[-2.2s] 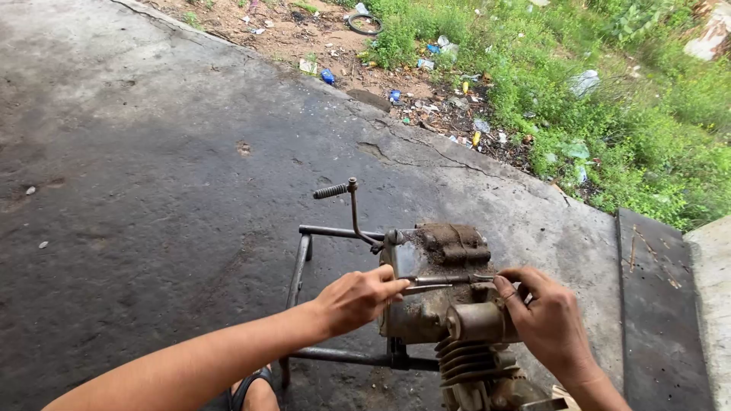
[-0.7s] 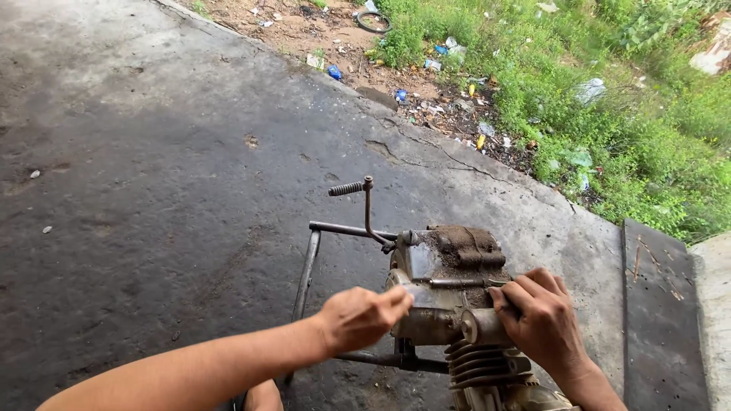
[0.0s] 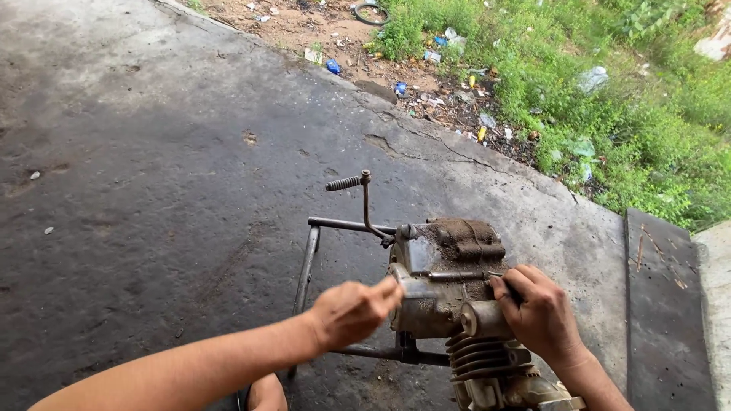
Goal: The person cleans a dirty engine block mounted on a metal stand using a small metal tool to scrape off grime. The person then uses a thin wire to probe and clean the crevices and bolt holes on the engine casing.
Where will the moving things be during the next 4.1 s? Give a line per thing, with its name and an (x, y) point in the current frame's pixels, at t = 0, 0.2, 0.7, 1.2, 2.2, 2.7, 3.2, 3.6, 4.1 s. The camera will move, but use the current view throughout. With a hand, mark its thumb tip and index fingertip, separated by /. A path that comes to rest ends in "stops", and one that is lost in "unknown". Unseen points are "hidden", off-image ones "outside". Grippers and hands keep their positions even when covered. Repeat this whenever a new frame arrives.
thin metal scraping tool with dark handle: (408, 295) (409, 282) (421, 320) (407, 251) (401, 240) (397, 253) (416, 260) (408, 245) (414, 250)
left hand: (384, 306)/(397, 289) (389, 297)/(403, 281) (394, 315)/(418, 302) (399, 267)/(400, 253) (384, 252)/(398, 246) (386, 258)/(393, 249) (396, 256)/(401, 252) (392, 249)/(400, 242) (401, 255)/(401, 248)

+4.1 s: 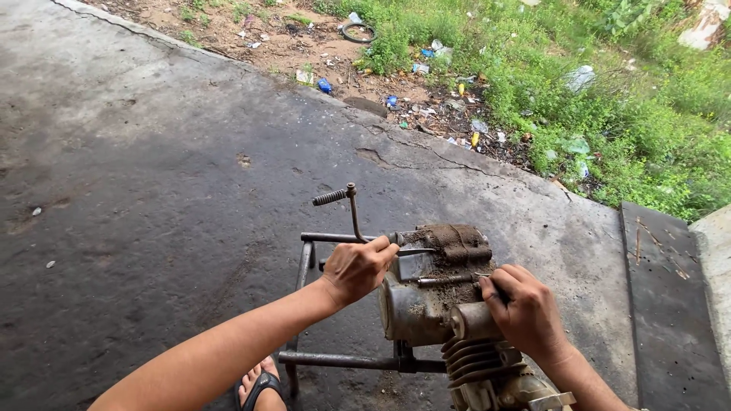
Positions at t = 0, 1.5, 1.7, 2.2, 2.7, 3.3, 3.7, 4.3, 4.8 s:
thin metal scraping tool with dark handle: (402, 252) (393, 272) (399, 273) (395, 261) (399, 253) (413, 236) (418, 237) (420, 238) (426, 233)
left hand: (389, 258)/(389, 252) (385, 282)/(388, 275) (387, 287)/(386, 277) (391, 278)/(389, 274) (393, 267)/(392, 269) (406, 241)/(394, 243) (402, 237)/(398, 243) (404, 235)/(403, 245) (411, 231)/(402, 237)

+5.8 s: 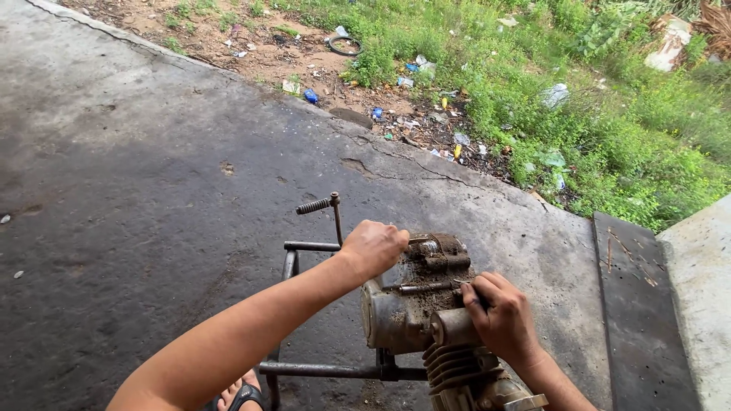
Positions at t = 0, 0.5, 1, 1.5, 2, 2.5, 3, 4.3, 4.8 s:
thin metal scraping tool with dark handle: (411, 241) (407, 249) (404, 253) (407, 253) (412, 254) (404, 253) (396, 242) (390, 241) (383, 243)
left hand: (395, 242)/(391, 245) (405, 259)/(390, 260) (397, 259)/(383, 263) (388, 257)/(388, 258) (394, 256)/(392, 254) (391, 251)/(381, 259) (397, 249)/(380, 254) (387, 248)/(372, 246) (379, 249)/(365, 250)

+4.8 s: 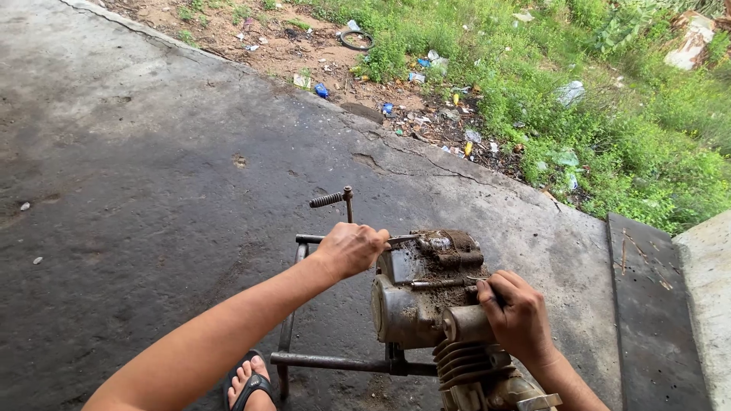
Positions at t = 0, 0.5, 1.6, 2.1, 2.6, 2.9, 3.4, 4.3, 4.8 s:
thin metal scraping tool with dark handle: (393, 240) (396, 243) (401, 257) (401, 263) (401, 259) (402, 261) (419, 271) (408, 265) (414, 266)
left hand: (389, 246)/(375, 246) (380, 246)/(374, 249) (383, 256)/(377, 260) (385, 252)/(374, 259) (386, 257)/(378, 261) (399, 268)/(381, 265) (410, 268)/(398, 270) (394, 264)/(384, 269) (403, 263)/(390, 268)

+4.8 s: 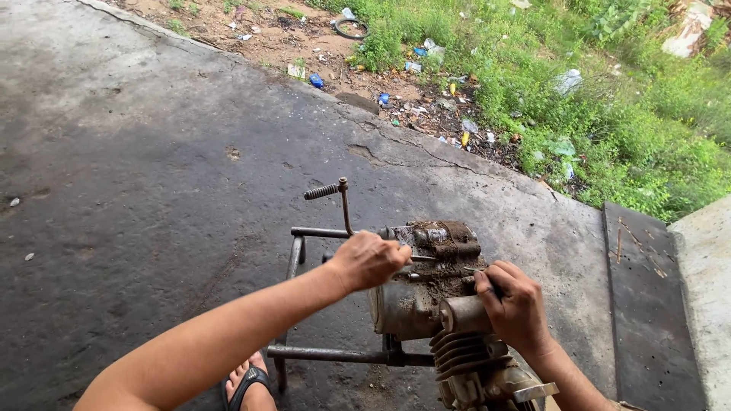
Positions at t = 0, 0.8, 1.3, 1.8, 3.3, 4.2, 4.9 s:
thin metal scraping tool with dark handle: (412, 258) (396, 247) (402, 268) (396, 256) (420, 278) (423, 276) (432, 291)
left hand: (401, 256)/(388, 261) (389, 252)/(376, 256) (398, 258)/(380, 258) (392, 258)/(374, 258) (410, 283)/(396, 294) (415, 281)/(402, 289) (419, 277)/(406, 287)

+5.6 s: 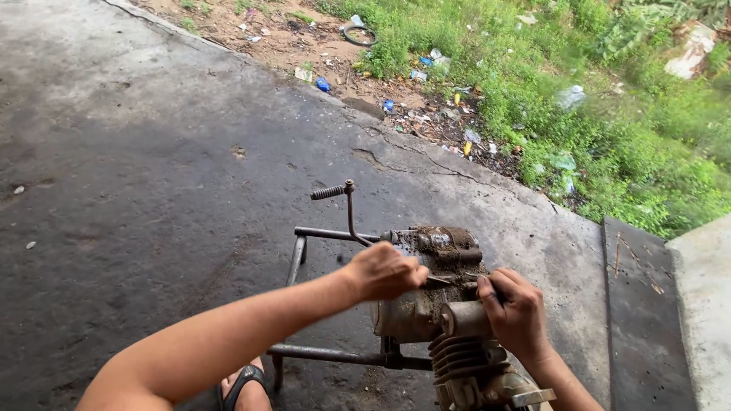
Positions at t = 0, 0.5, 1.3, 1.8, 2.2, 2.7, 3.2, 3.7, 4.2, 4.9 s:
thin metal scraping tool with dark handle: (427, 277) (423, 269) (388, 275) (389, 278) (388, 279) (386, 276) (384, 279) (399, 333) (412, 325) (409, 314)
left hand: (416, 270)/(400, 274) (419, 262)/(399, 255) (382, 278)/(362, 271) (386, 284)/(373, 280) (384, 283)/(376, 278) (381, 286)/(374, 282) (382, 285)/(371, 279) (384, 330)/(369, 334) (390, 332)/(379, 334) (388, 306)/(381, 312)

